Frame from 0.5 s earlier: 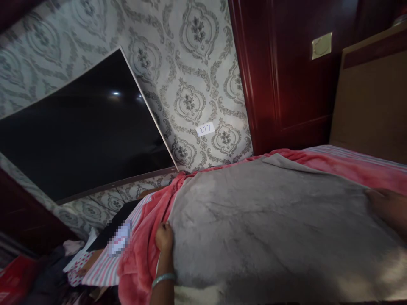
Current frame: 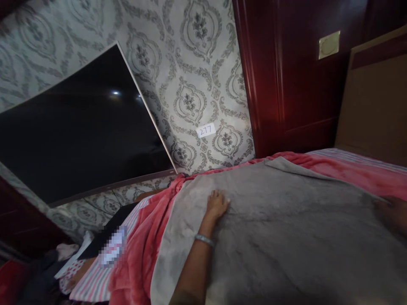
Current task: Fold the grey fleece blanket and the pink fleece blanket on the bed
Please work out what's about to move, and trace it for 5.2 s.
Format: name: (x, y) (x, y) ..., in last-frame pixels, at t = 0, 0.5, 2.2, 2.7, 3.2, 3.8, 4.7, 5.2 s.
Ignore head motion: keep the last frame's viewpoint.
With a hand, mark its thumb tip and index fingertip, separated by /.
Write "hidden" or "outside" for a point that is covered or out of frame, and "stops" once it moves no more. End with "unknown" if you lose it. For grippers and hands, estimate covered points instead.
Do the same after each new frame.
grey fleece blanket: (273, 233) (269, 228) (242, 218) (243, 209) (244, 212) (246, 217) (281, 230) (279, 226)
left hand: (227, 201)/(222, 192) (234, 199)/(229, 191) (220, 193)/(220, 193) (183, 186)/(183, 186) unknown

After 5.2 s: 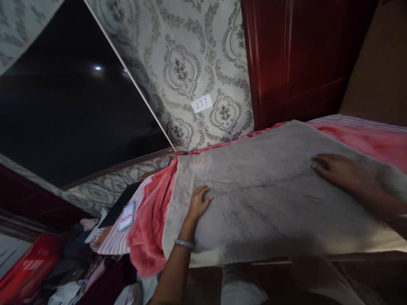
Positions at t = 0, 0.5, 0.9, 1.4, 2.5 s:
grey fleece blanket: (270, 191) (263, 188) (259, 188) (265, 191) (267, 189)
left hand: (212, 196)/(212, 189) (210, 197)/(211, 194) (205, 192)/(209, 192) (203, 180)/(206, 182) (207, 169)/(203, 176)
right hand: (313, 164)/(310, 158) (285, 180)/(284, 176) (285, 180)/(285, 177) (282, 178)/(283, 176) (281, 178)/(278, 177)

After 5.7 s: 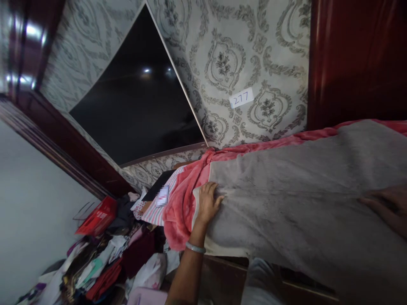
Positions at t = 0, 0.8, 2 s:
left hand: (223, 195)/(218, 185) (227, 194)/(225, 191) (211, 175)/(212, 178)
right hand: (359, 202)/(363, 200) (360, 197)/(359, 198) outside/(403, 184)

